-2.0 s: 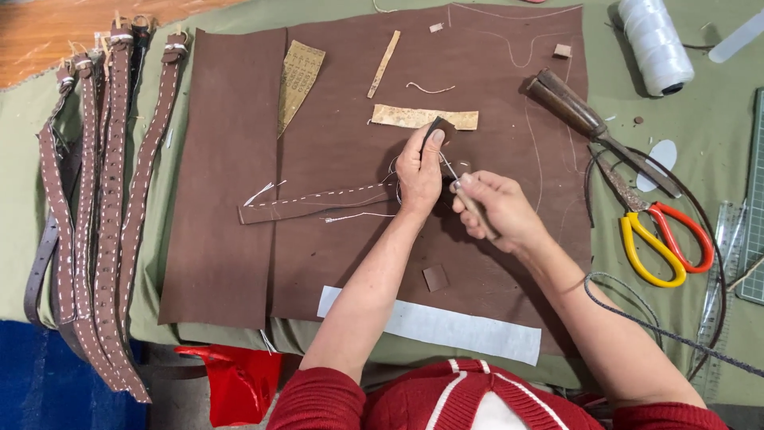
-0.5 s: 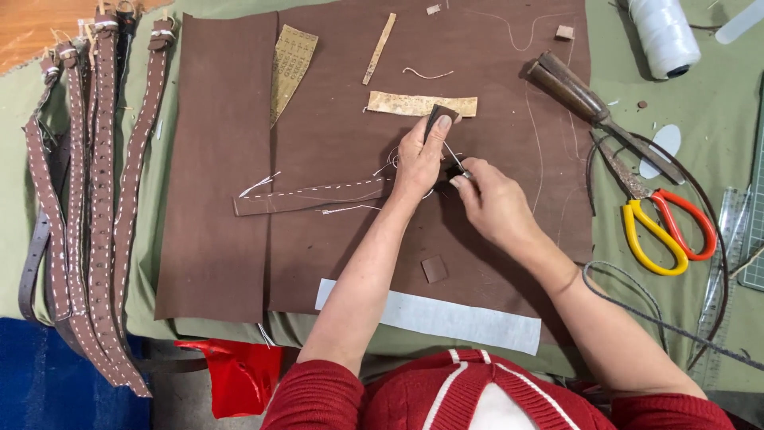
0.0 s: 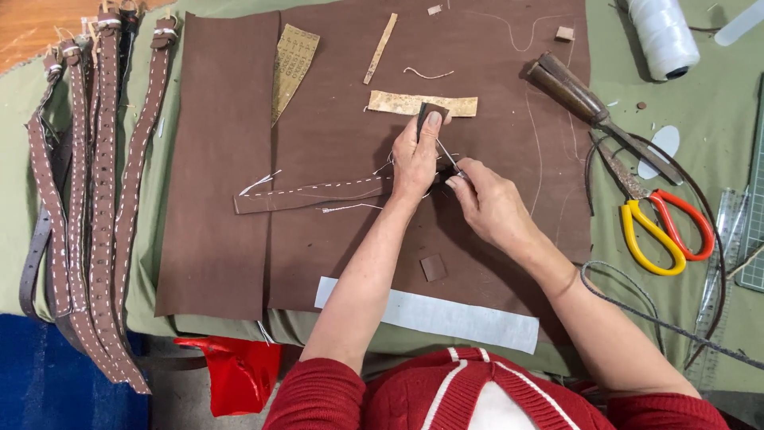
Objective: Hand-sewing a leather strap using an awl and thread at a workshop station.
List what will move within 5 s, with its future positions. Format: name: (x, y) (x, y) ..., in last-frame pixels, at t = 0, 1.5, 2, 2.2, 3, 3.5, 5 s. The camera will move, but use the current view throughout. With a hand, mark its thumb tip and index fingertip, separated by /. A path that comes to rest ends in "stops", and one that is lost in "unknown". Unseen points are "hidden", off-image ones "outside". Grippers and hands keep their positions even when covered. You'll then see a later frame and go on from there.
left hand: (436, 116)/(449, 119) (424, 114)/(439, 133) (425, 112)/(441, 137) (433, 116)/(449, 130) (415, 110)/(434, 131) (427, 112)/(446, 129) (423, 111)/(454, 117)
right hand: (453, 180)/(454, 168) (443, 188)/(447, 167) (447, 186)/(449, 173) (449, 189)/(468, 172) (453, 181)/(448, 192) (455, 176)/(454, 181) (456, 179)/(470, 164)

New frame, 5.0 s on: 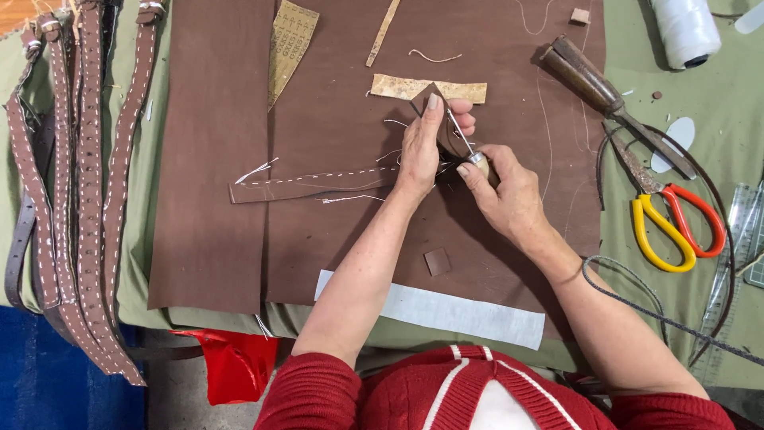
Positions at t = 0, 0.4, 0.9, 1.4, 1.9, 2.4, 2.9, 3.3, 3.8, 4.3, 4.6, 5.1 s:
wooden-handled awl: (475, 158) (473, 153) (471, 154) (471, 166) (467, 171) (475, 161) (476, 155) (476, 156) (478, 155) (489, 146) stops
left hand: (432, 96)/(464, 103) (429, 95)/(464, 104) (416, 93)/(449, 100) (433, 99)/(453, 110) (429, 98)/(447, 115) (439, 98)/(456, 113) (426, 95)/(450, 109) (429, 96)/(453, 101) (436, 96)/(460, 108) (447, 100)/(467, 117) (462, 110)/(469, 121) (446, 100)/(467, 117)
right hand: (464, 169)/(479, 153) (469, 165)/(481, 143) (471, 163)/(470, 153) (459, 178)/(471, 171) (454, 182)/(466, 176) (471, 168)/(471, 153) (466, 169)/(478, 144) (466, 170)/(477, 149) (469, 170)/(482, 144) (484, 160)/(491, 133) stops

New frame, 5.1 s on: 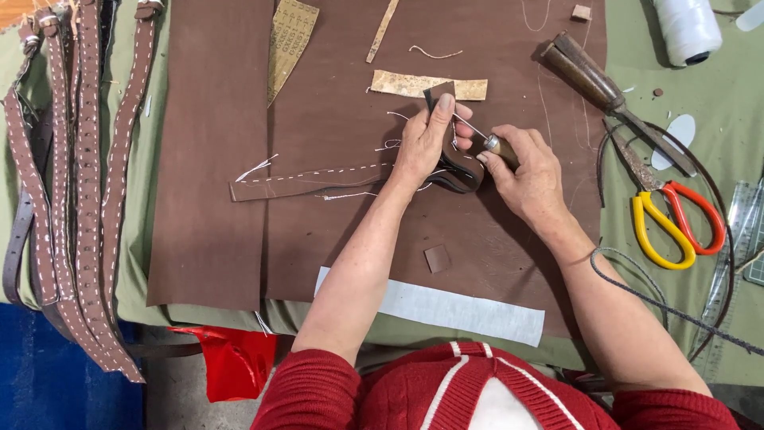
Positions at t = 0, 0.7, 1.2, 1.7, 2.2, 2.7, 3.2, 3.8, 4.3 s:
wooden-handled awl: (491, 142) (490, 142) (491, 143) (483, 151) (476, 159) (478, 156) (481, 159) stops
brown leather strap with white stitching: (371, 174) (370, 175) (369, 175) (371, 171) (369, 191) stops
left hand: (447, 96)/(468, 114) (467, 107)/(467, 122) (466, 108)/(465, 123) (449, 94)/(466, 113) (431, 95)/(450, 111) (428, 93)/(455, 103) (432, 95)/(464, 96) (435, 95)/(465, 96) (441, 97)/(468, 103)
right hand: (483, 155)/(494, 130) (484, 156)/(493, 131) (485, 155)/(494, 129) (480, 152)/(472, 157) (471, 168)/(474, 158) (466, 172)/(480, 149) (477, 162)/(473, 168) (480, 164)/(480, 162) (472, 169)/(478, 162)

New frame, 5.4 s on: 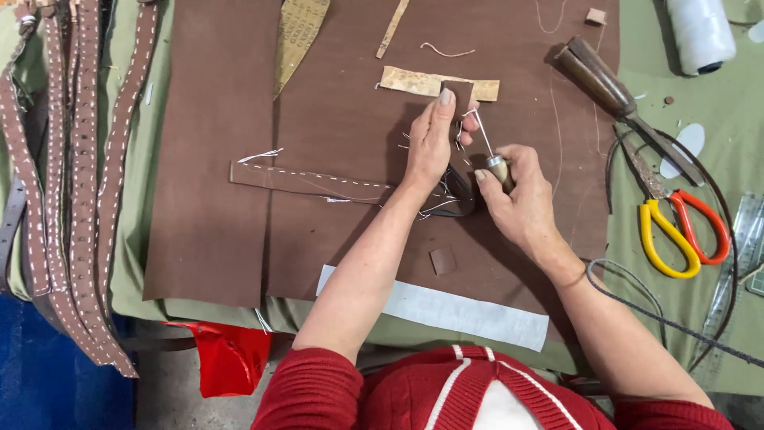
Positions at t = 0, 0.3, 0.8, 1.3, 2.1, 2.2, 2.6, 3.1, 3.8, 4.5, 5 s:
left hand: (446, 91)/(473, 103) (450, 92)/(478, 103) (455, 91)/(479, 100) (458, 94)/(481, 103) (467, 99)/(478, 108) (465, 99)/(477, 108) (456, 95)/(467, 104) (454, 94)/(466, 103) (439, 88)/(468, 100) (454, 93)/(483, 117) (458, 92)/(483, 117)
right hand: (482, 175)/(499, 155) (486, 167)/(489, 157) (495, 163)/(487, 157) (492, 165)/(485, 158) (488, 164)/(492, 152) (489, 163)/(491, 154) (485, 166)/(489, 157) (483, 169)/(485, 160) (494, 162)/(496, 144) stops

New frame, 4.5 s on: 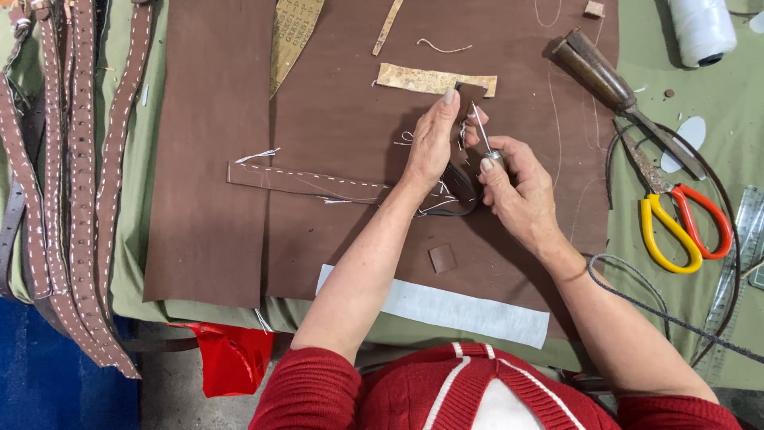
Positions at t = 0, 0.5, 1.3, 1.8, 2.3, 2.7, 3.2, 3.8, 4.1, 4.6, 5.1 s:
left hand: (450, 90)/(480, 114) (454, 90)/(480, 114) (465, 97)/(483, 113) (468, 98)/(486, 109) (471, 99)/(489, 103) (480, 104)/(488, 108) (482, 105)/(482, 120) (481, 106)/(483, 118) (476, 105)/(483, 116) (454, 92)/(476, 94) (448, 87)/(478, 119)

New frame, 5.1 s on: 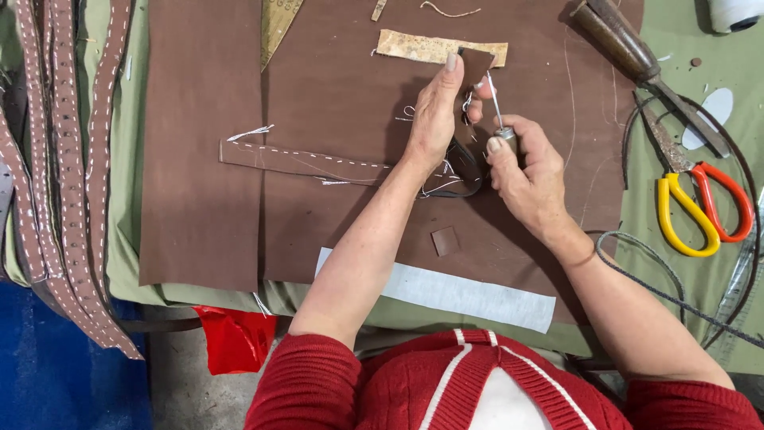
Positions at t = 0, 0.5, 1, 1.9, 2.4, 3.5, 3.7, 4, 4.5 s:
wooden-handled awl: (504, 133) (500, 136) (494, 142) (492, 144) (497, 140) (498, 138) (499, 137) (499, 137) (506, 132)
left hand: (454, 55)/(486, 91) (455, 56)/(496, 80) (456, 57)/(490, 74) (443, 54)/(486, 61) (448, 56)/(492, 61) (449, 54)/(493, 63) (456, 56)/(497, 69) (467, 61)/(485, 85) (473, 65)/(493, 87)
right hand: (496, 140)/(497, 123) (490, 142)/(490, 128) (485, 150)/(487, 138) (484, 152)/(487, 139) (488, 148)/(490, 136) (488, 147)/(488, 135) (488, 146)/(488, 135) (489, 144)/(489, 132) (495, 138)/(496, 125)

